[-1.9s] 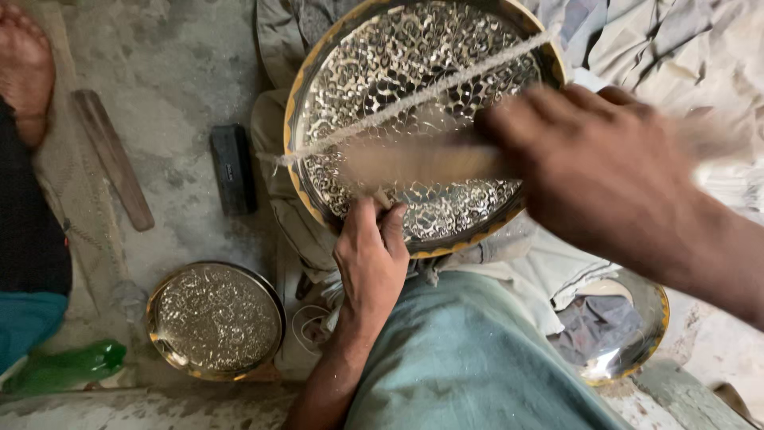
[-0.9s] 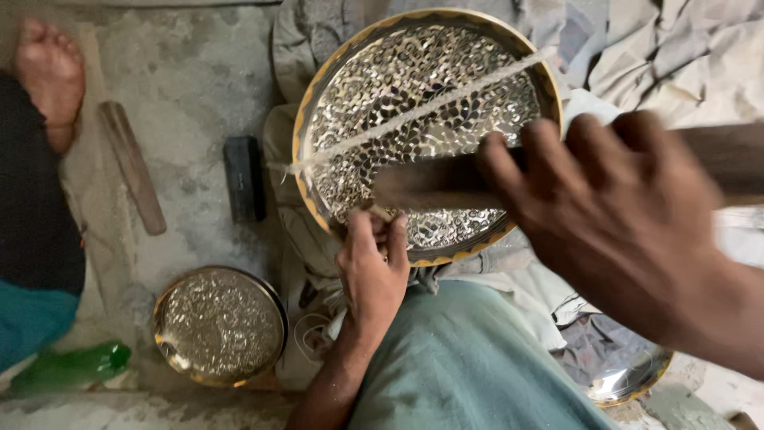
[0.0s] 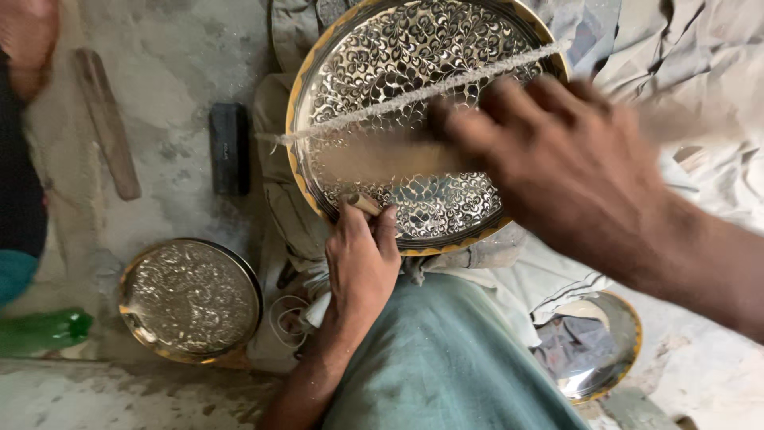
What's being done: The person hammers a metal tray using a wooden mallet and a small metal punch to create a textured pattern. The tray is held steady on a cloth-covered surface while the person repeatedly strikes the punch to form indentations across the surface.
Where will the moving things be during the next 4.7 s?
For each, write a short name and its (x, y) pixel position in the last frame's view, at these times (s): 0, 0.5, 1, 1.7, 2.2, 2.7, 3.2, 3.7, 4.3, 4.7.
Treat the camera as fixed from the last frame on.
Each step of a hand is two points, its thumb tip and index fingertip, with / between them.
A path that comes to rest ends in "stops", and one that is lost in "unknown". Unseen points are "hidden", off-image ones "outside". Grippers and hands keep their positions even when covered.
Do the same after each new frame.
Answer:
long wooden mallet stick: (525, 141) (545, 120) (513, 136) (512, 142) (558, 155) (468, 145) (459, 153) (555, 118) (540, 126) (443, 140)
small metal punch: (365, 205) (378, 208) (372, 202) (378, 210) (373, 213) (368, 217) (375, 217) (383, 222) (386, 221) (381, 217)
left hand: (395, 208)/(371, 206) (397, 206)/(371, 194) (399, 207)/(376, 202) (399, 210)/(379, 206) (387, 219)/(366, 211) (400, 218)/(373, 211) (403, 220)/(388, 228) (404, 219)/(389, 226) (407, 219)/(383, 212) (411, 221)/(385, 221)
right hand: (501, 150)/(441, 73) (510, 138)/(458, 101) (497, 141)/(469, 105) (499, 149)/(475, 123) (513, 161)/(472, 113) (509, 167)/(460, 106) (481, 145)/(445, 113) (495, 150)/(476, 125) (482, 124)/(431, 98) (503, 137)/(467, 104)

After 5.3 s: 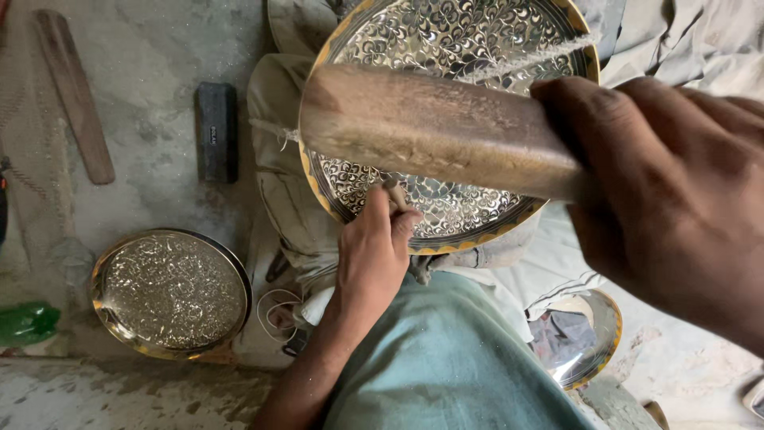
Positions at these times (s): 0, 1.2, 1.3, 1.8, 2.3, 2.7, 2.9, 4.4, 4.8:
long wooden mallet stick: (555, 153) (592, 229) (590, 232) (571, 231) (579, 233) (599, 231) (607, 201) (616, 173) (625, 182)
small metal punch: (396, 197) (255, 285) (246, 286) (245, 247) (383, 184) (424, 170) (428, 171) (431, 175) (438, 179)
left hand: (416, 214)/(393, 204) (289, 279)/(259, 273) (279, 281)/(246, 274) (282, 249)/(248, 230) (402, 201)/(386, 165) (436, 189)/(425, 168) (436, 192)/(427, 172) (441, 193)/(431, 174) (445, 197)/(440, 174)
right hand: (574, 177)/(552, 87) (564, 232)/(595, 225) (559, 235)/(593, 224) (549, 222)/(594, 204) (553, 229)/(588, 218) (567, 245)/(604, 211) (590, 226)/(639, 164) (605, 174)/(589, 114) (619, 185)/(599, 138)

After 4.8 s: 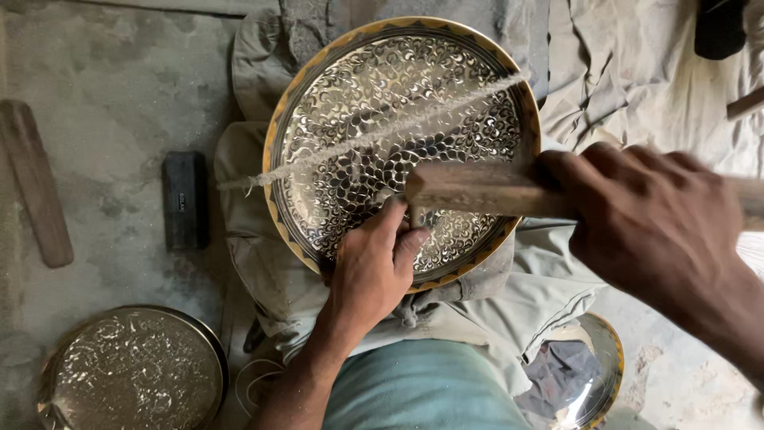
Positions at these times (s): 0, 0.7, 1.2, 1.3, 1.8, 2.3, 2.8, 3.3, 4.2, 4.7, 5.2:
long wooden mallet stick: (591, 195) (587, 197) (592, 185) (591, 199) (585, 188) (607, 181) (599, 176) (568, 181) (579, 193) (578, 196) (560, 205)
small metal punch: (414, 216) (418, 212) (421, 211) (421, 215) (423, 209) (397, 207) (409, 216) (403, 220) (397, 226) (401, 223) (401, 217)
left hand: (424, 233)/(415, 212) (426, 233)/(418, 198) (428, 230)/(420, 201) (428, 233)/(421, 205) (432, 228)/(425, 197) (413, 220)/(397, 198) (420, 230)/(413, 212) (416, 231)/(406, 216) (412, 233)/(405, 212) (414, 232)/(403, 221) (410, 232)/(406, 214)
right hand: (586, 198)/(557, 158) (586, 198)/(567, 168) (596, 203)/(567, 159) (591, 208)/(562, 164) (592, 197)/(575, 150) (627, 191)/(596, 134) (598, 195)/(575, 115) (564, 216)/(537, 143) (559, 214)/(511, 165) (554, 210)/(526, 151) (562, 217)/(534, 160)

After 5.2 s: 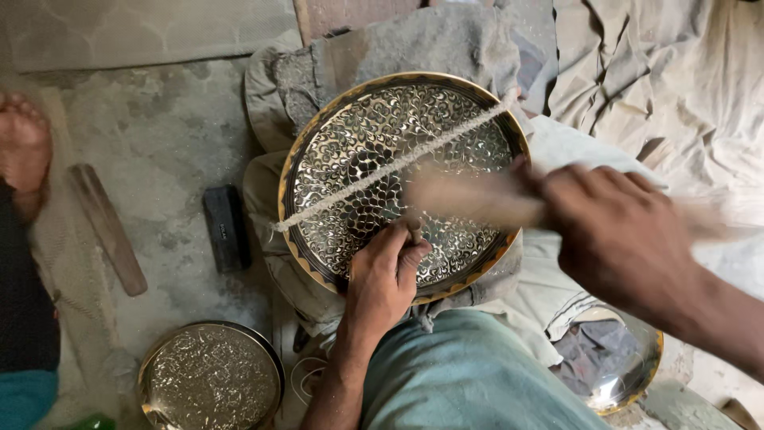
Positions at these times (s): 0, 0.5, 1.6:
long wooden mallet stick: (567, 205) (590, 196) (478, 215)
small metal punch: (414, 229) (394, 257) hidden
left hand: (424, 243)/(419, 226) (411, 256)/(398, 247) (412, 262)/(401, 257)
right hand: (571, 216)/(537, 163) (589, 203)/(546, 162) (487, 217)/(438, 187)

